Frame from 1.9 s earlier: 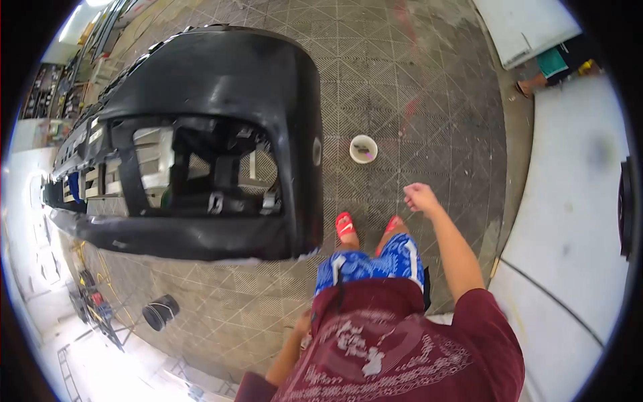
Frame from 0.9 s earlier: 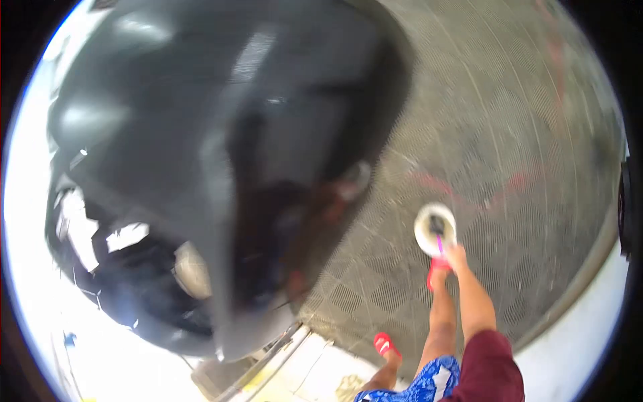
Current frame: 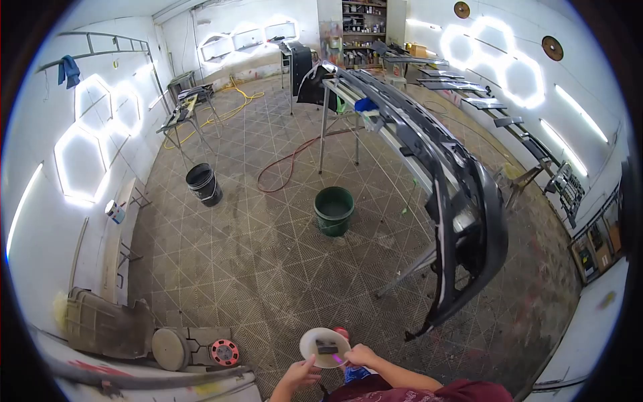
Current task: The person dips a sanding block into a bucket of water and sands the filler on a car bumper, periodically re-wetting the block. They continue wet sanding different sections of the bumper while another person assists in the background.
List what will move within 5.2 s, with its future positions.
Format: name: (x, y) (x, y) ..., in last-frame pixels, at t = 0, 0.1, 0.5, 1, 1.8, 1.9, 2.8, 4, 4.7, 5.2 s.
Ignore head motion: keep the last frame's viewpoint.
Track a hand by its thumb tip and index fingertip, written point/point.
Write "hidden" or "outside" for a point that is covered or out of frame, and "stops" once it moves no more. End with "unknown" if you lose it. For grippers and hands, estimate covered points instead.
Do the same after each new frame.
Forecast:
small white plastic pail: (325, 348) (308, 332) (272, 261) (277, 187) (297, 184) (300, 189) (304, 204) stops
black sanding block wrapped in sandpaper: (327, 347) (310, 330) (271, 254) (273, 172) (314, 157) (316, 164) (302, 191) (288, 183) (272, 183) (266, 179)
left hand: (313, 354)/(316, 362) (301, 338)/(305, 346) (264, 273)/(269, 276) (266, 191)/(270, 194) (293, 186)/(295, 188) (296, 190)/(297, 193) (304, 198)/(305, 203) (292, 190)/(296, 193) (272, 187)/(277, 188) (269, 181)/(274, 185)
right hand: (345, 353)/(348, 358) (331, 335)/(335, 340) (272, 235)/(279, 225) (277, 174)/(278, 175) (316, 167)/(320, 168) (319, 174)/(322, 175) (309, 190)/(309, 190) (293, 180)/(297, 182) (273, 184)/(279, 186) (265, 180)/(268, 180)

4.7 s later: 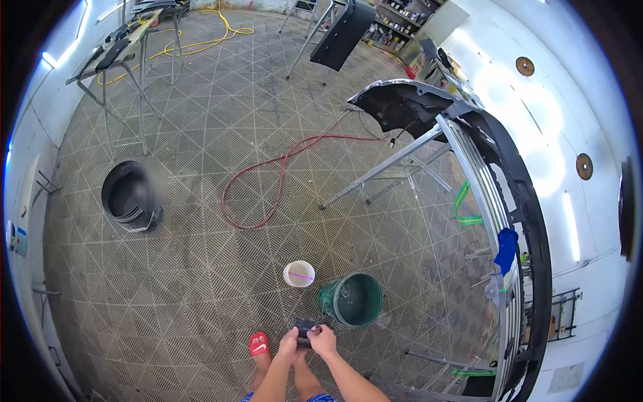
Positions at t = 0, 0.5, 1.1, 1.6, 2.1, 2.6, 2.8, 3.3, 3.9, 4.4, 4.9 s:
black sanding block wrapped in sandpaper: (305, 332) (298, 331) (300, 317) (308, 311) (307, 305) (300, 299) (297, 293) (320, 274) (332, 264) (320, 265) (320, 275)
left hand: (295, 324)/(305, 326) (292, 317)/(300, 320) (302, 315)/(299, 304) (301, 306)/(303, 298) (301, 301)/(301, 292) (295, 295)/(294, 285) (290, 288)/(291, 279) (312, 267)/(314, 264) (326, 256)/(327, 253) (315, 257)/(314, 255) (315, 275)/(312, 272)
right hand: (305, 331)/(313, 329) (297, 335)/(300, 329) (319, 320)/(316, 309) (328, 302)/(320, 297) (326, 296)/(317, 296) (300, 301)/(306, 292) (299, 299)/(303, 285) (327, 268)/(329, 258) (343, 262)/(337, 259) (327, 268)/(325, 260) (322, 270)/(321, 261)

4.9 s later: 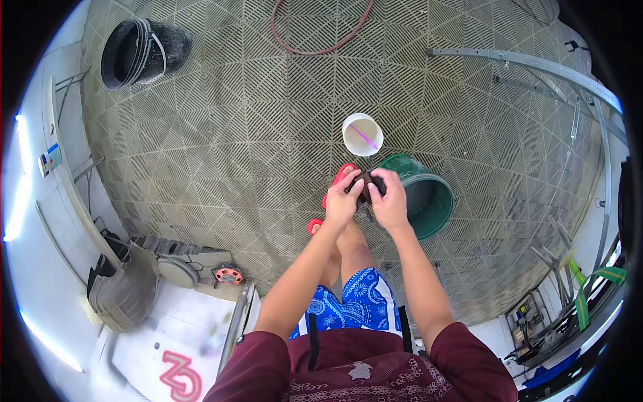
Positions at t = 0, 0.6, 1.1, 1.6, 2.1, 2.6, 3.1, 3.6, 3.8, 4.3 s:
black sanding block wrapped in sandpaper: (367, 186) (361, 176) (366, 126) (370, 135) (388, 250) (392, 370) outside outside outside outside
left hand: (361, 179)/(361, 169) (350, 174)/(351, 174) (339, 203)/(337, 201) (324, 235)/(322, 233) (304, 254)/(305, 252) (397, 360)/(398, 349) outside unknown
right hand: (370, 184)/(375, 168) (359, 178)/(363, 174) (360, 129)/(364, 129) (368, 138)/(370, 133) (390, 231)/(390, 227) (387, 373)/(394, 368) outside outside outside outside

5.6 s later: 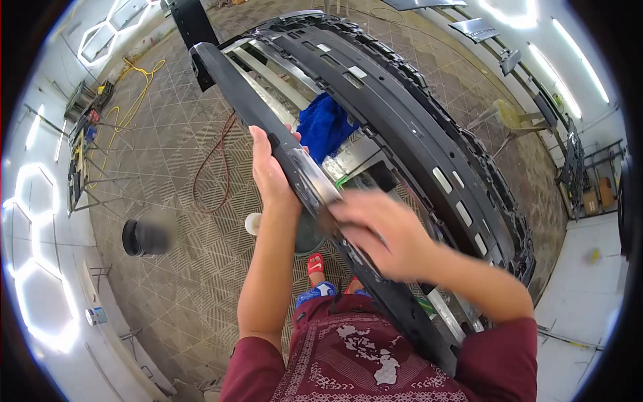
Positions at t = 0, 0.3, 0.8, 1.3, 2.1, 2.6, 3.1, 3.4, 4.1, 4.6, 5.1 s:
black sanding block wrapped in sandpaper: (339, 216) (286, 147) (294, 161) (299, 159) (372, 266) (390, 276) (367, 246) (379, 262) (317, 162) (296, 139) (303, 169)
left hand: (251, 127)/(283, 123) (246, 136)/(280, 126) (247, 135)/(284, 127) (247, 136)/(275, 128) (249, 138)/(281, 129) (254, 133)/(290, 131) (254, 135)/(289, 135) (254, 135)/(289, 135) (258, 123)/(284, 123) (252, 127)/(278, 124) (249, 135)/(280, 128)
right hand: (350, 233)/(339, 211) (294, 156)/(281, 137) (304, 176)/(296, 159) (302, 164)/(295, 149) (374, 266)/(359, 250) (396, 285)/(384, 267) (375, 255)/(362, 238) (385, 271)/(372, 254) (327, 176)/(314, 156) (305, 156)/(297, 135) (304, 179)/(297, 161)

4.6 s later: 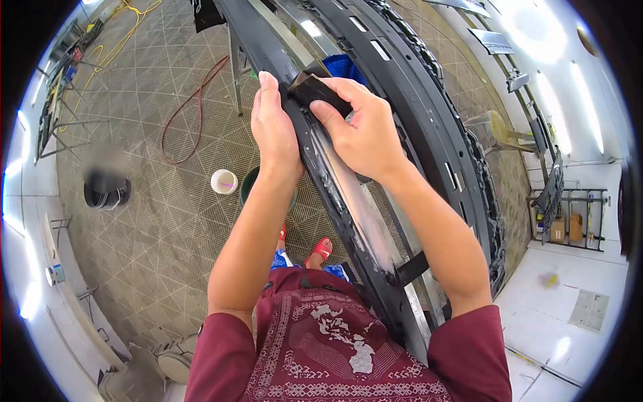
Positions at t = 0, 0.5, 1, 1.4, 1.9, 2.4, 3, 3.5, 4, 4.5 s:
black sanding block wrapped in sandpaper: (316, 95) (318, 134) (323, 127) (315, 102) (359, 211) (390, 267) (353, 200) (354, 191) (315, 115) (313, 126)
left hand: (259, 71)/(291, 74) (252, 80)/(289, 80) (256, 78)/(285, 84) (260, 80)/(292, 80) (256, 80)/(291, 77) (263, 78)/(299, 78) (266, 82)/(299, 81) (269, 85)/(301, 86) (263, 84)/(294, 84) (269, 85)/(305, 89)
right hand: (322, 118)/(319, 91) (316, 146)/(311, 122) (314, 124)/(311, 104) (319, 114)/(318, 93) (358, 229)/(353, 204) (399, 274)/(386, 260) (364, 215)/(356, 196) (361, 209)/(360, 185) (321, 128)/(314, 107) (318, 143)/(313, 123)

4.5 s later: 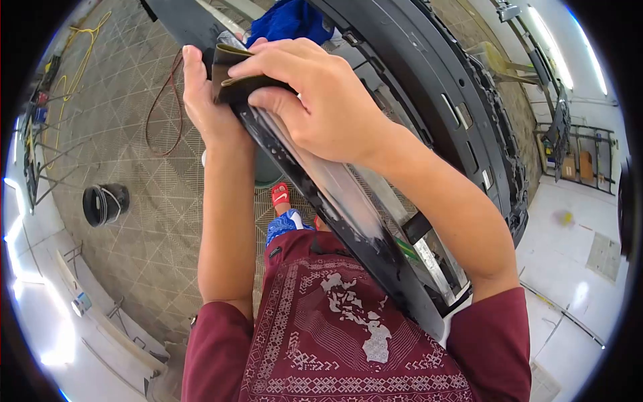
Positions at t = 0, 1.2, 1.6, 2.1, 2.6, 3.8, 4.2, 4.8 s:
black sanding block wrapped in sandpaper: (241, 76) (345, 176) (367, 194) (373, 190) (263, 85) (354, 225) (239, 60) (508, 207)
left hand: (187, 49)/(238, 37) (187, 51)/(237, 41) (184, 53)/(231, 43) (188, 49)/(236, 39) (192, 52)/(235, 35) (187, 52)/(235, 35) (184, 47)/(226, 27) outside/(244, 9)
right hand: (257, 96)/(240, 73) (355, 202)/(347, 176) (373, 217)/(364, 193) (379, 217)/(372, 188) (274, 108)/(264, 85) (367, 238)/(362, 221) (258, 68)/(244, 47) (525, 209)/(514, 184)

